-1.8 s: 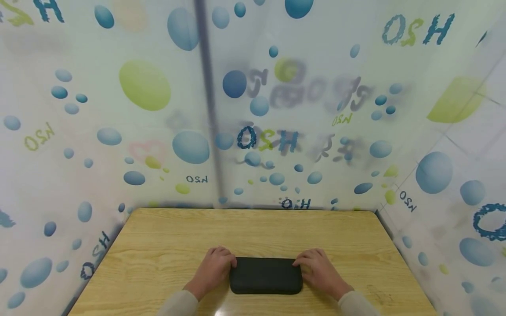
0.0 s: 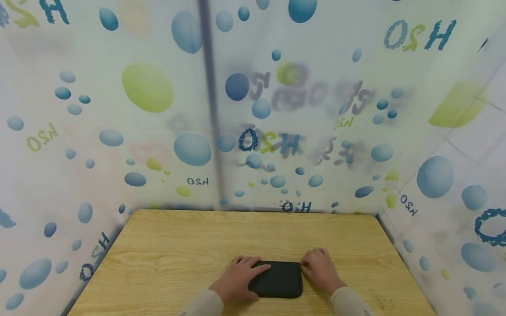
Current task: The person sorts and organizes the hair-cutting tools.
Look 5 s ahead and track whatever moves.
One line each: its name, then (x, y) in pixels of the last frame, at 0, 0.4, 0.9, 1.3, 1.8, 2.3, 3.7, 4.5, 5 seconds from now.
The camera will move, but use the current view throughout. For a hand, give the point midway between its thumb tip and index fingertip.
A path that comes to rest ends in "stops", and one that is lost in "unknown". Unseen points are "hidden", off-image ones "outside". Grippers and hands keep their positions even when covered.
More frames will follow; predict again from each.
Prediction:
right hand: (297, 268) (302, 271) (304, 275) (305, 282) (301, 277) (302, 280) (291, 290) (278, 292) (271, 292)

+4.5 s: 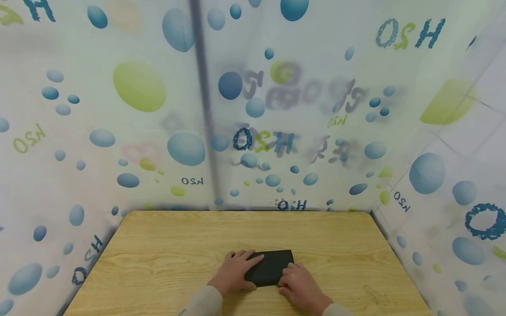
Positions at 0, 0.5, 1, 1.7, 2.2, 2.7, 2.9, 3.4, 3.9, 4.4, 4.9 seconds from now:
right hand: (274, 290) (267, 291) (271, 278) (274, 257) (275, 259) (277, 261) (278, 264) (281, 270) (281, 275) (283, 283) (284, 290)

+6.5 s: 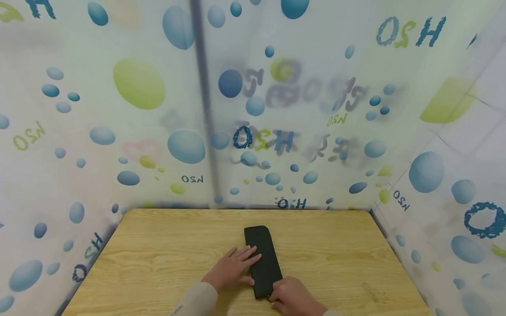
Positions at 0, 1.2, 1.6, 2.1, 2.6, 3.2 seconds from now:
right hand: (265, 306) (260, 306) (274, 290) (292, 271) (294, 270) (297, 266)

